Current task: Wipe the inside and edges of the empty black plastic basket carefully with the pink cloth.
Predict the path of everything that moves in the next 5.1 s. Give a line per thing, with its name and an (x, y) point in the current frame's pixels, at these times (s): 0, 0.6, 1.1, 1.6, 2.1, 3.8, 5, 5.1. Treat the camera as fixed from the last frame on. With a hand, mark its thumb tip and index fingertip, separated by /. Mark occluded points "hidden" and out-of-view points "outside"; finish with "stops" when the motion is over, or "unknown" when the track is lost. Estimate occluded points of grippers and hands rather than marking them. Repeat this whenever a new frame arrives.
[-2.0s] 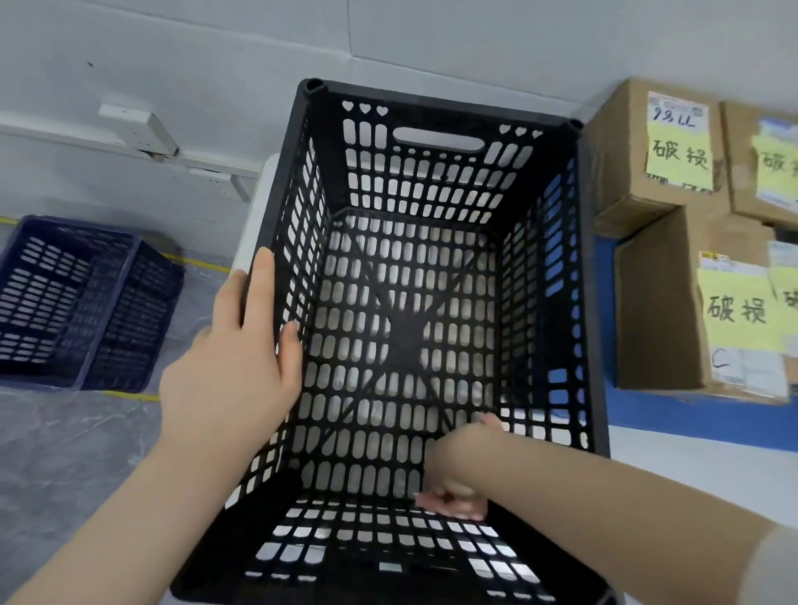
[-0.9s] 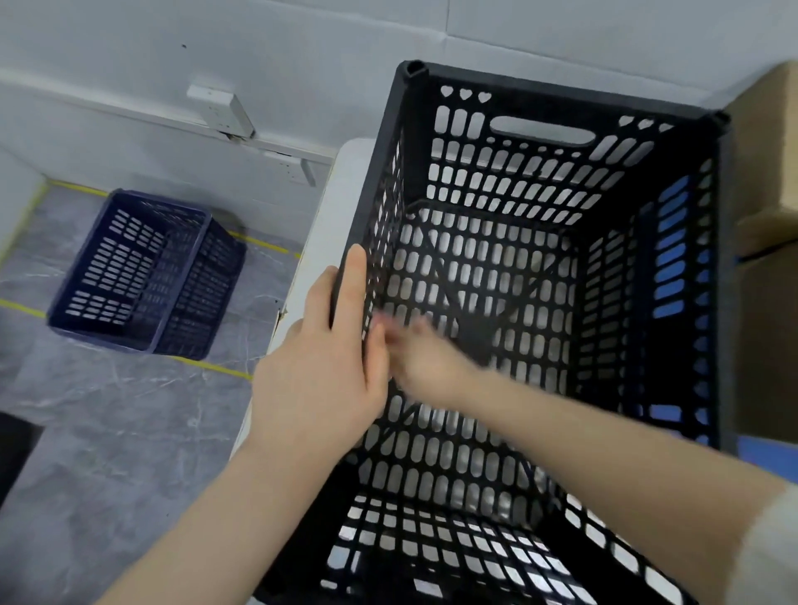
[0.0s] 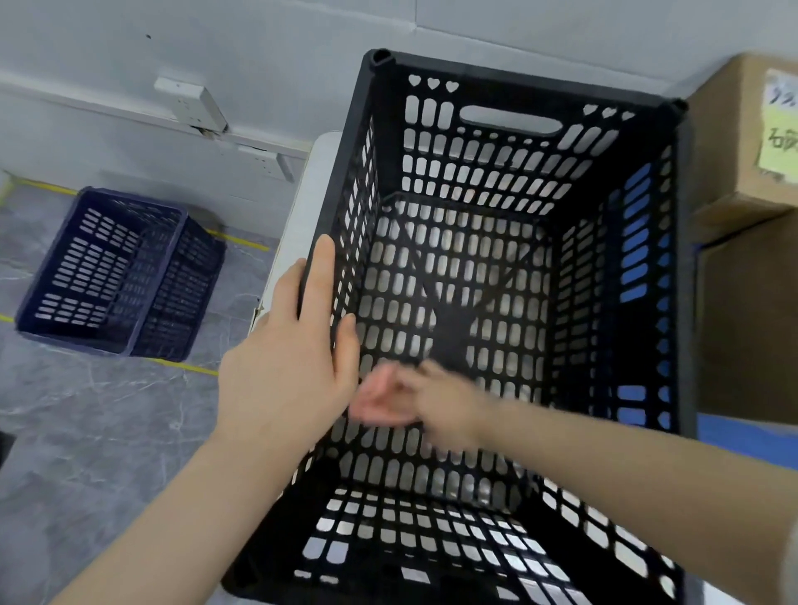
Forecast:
pink cloth: (380, 397) (498, 214) (406, 397) (504, 236) (534, 412) (467, 493) (347, 454) (348, 464)
right hand: (436, 425)/(371, 408) (506, 253)/(510, 215) (432, 402)/(404, 391) (518, 286)/(516, 241) (514, 468)/(507, 405) (440, 499)/(446, 514) (378, 483)/(346, 488) (384, 460)/(364, 461)

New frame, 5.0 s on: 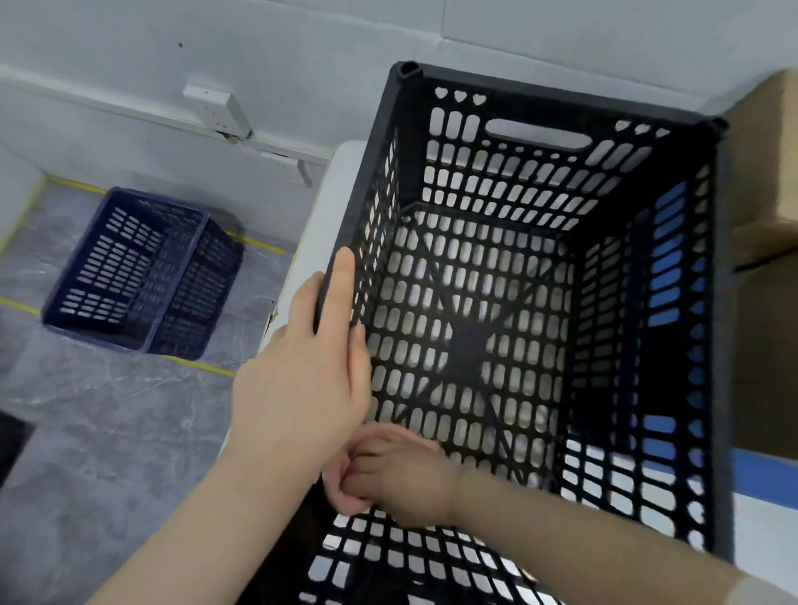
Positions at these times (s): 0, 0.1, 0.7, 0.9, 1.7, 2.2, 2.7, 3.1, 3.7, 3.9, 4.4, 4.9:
black plastic basket: (468, 352) (468, 350) (469, 351) (471, 353) (472, 352) (473, 352) (470, 354) (470, 360) (472, 347) (464, 312) (455, 305) (455, 305)
pink cloth: (355, 467) (356, 477) (398, 472) (456, 470) (469, 513) (535, 235) (536, 321) (486, 507) (418, 464) (491, 396) (746, 484) outside
left hand: (360, 331)/(345, 250) (360, 330)/(343, 251) (357, 333)/(343, 255) (359, 333)/(342, 254) (360, 335)/(344, 253) (352, 339)/(345, 256) (333, 346)/(337, 253) (333, 344)/(337, 251) (330, 330)/(336, 234) (325, 275)/(334, 183) (680, 341)/(671, 419) outside
right hand: (386, 499)/(353, 502) (393, 475)/(372, 475) (435, 480)/(392, 465) (469, 477)/(465, 469) (482, 518)/(493, 525) (554, 270)/(535, 231) (550, 325)/(533, 272) (511, 522)/(499, 490) (410, 439)/(395, 441) (497, 366)/(479, 363) outside/(689, 369) outside

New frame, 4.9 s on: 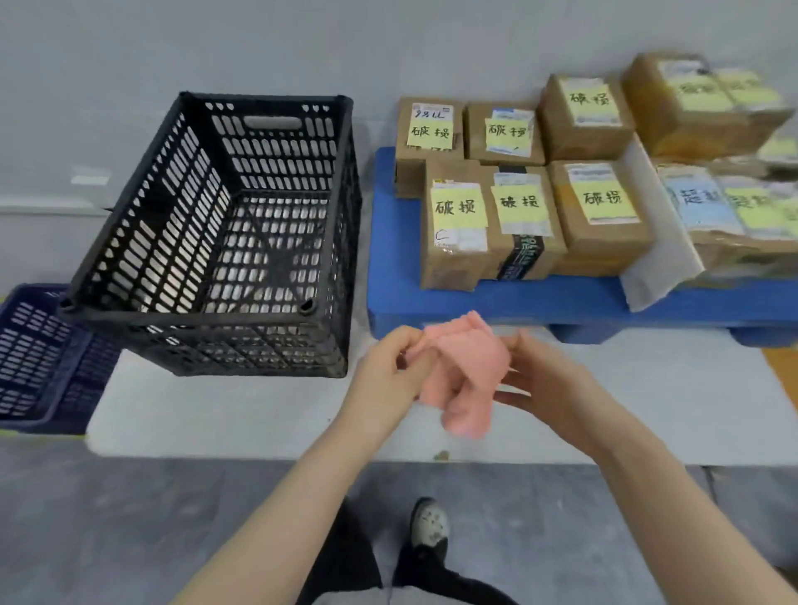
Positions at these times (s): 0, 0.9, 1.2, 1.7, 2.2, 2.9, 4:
pink cloth: (461, 368) (431, 407) (432, 400) (437, 403) (441, 403) (467, 379) (465, 403)
left hand: (432, 350)/(423, 364) (411, 385)/(395, 371) (402, 378)/(387, 396) (418, 375)/(400, 371) (424, 396)/(418, 384) (392, 360)/(395, 365) (391, 434)/(395, 436)
right hand: (499, 327)/(476, 320) (460, 379)/(464, 371) (457, 371)/(456, 357) (461, 380)/(449, 369) (460, 411)/(471, 400) (498, 356)/(514, 360) (544, 409)/(547, 407)

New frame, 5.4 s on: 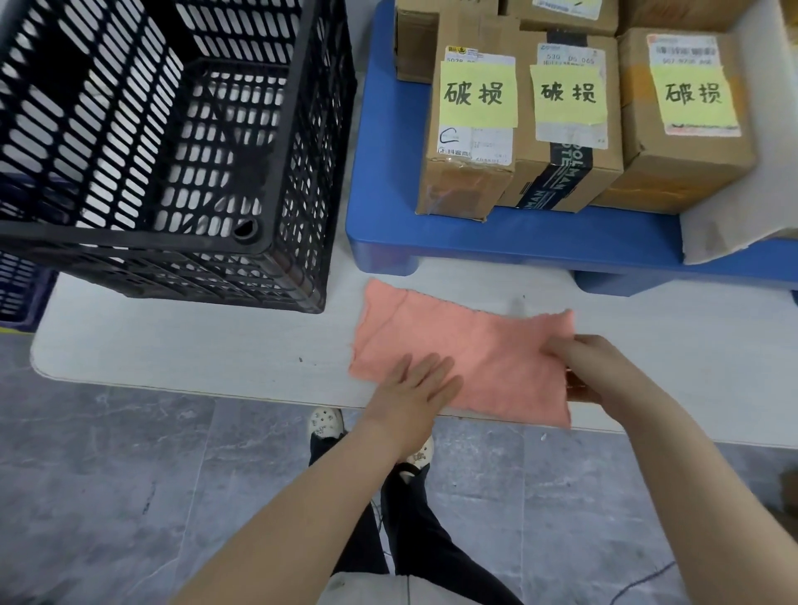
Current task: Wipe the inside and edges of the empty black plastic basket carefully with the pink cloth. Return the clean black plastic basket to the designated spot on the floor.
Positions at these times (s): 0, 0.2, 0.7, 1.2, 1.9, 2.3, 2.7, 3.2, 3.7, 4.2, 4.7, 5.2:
black plastic basket: (185, 135) (185, 135) (185, 135) (185, 135) (185, 135) (185, 135) (186, 137) (200, 140) (168, 152) (70, 174) outside outside
pink cloth: (464, 353) (412, 339) (409, 342) (409, 334) (412, 331) (419, 333) (419, 333) (419, 333) (419, 333) hidden hidden hidden
left hand: (430, 409)/(460, 370) (397, 371)/(413, 339) (369, 355)/(369, 354) (393, 366)/(404, 329) (406, 369)/(399, 313) (308, 304)/(336, 262) (22, 118)/(24, 49) (37, 102)/(68, 73) outside/(2, 82) outside outside outside
right hand: (545, 346)/(535, 354) (443, 305)/(440, 316) (439, 339)/(431, 323) (417, 369)/(413, 329) (427, 363)/(425, 319) (387, 226)/(374, 197) (269, 113)/(272, 79) (291, 125)/(279, 56) (255, 122)/(248, 34) (137, 121)/(106, 35) outside outside

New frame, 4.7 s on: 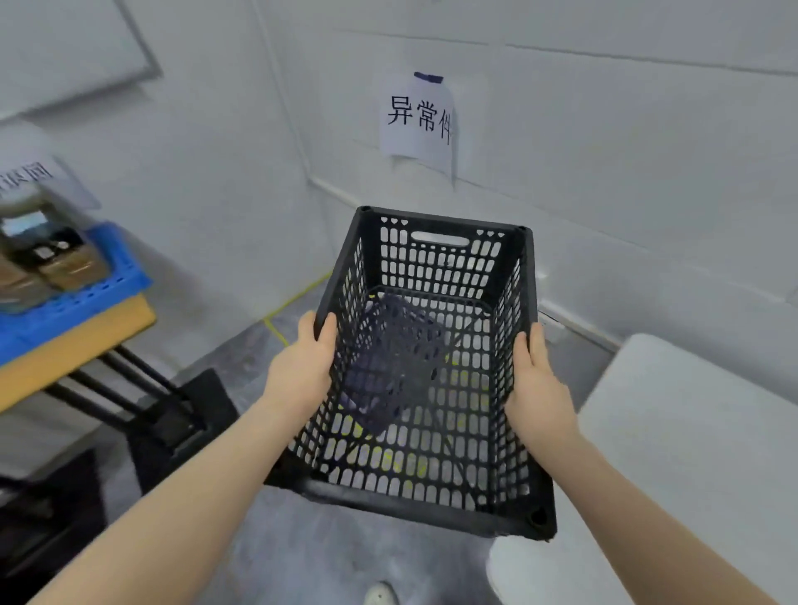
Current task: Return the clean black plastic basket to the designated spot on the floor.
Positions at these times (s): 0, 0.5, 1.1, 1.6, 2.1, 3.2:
black plastic basket: (420, 374) (365, 330) (365, 310) (375, 322) stops
left hand: (312, 363)/(327, 311) (280, 309)/(303, 281) (308, 290)/(323, 276) (326, 313)/(341, 300) (329, 313)/(337, 304) (324, 314)/(336, 306)
right hand: (526, 396)/(523, 331) (432, 344)/(437, 297) (401, 328)/(406, 307) (401, 344)/(406, 318) (393, 342)/(400, 319) (386, 344)/(395, 318)

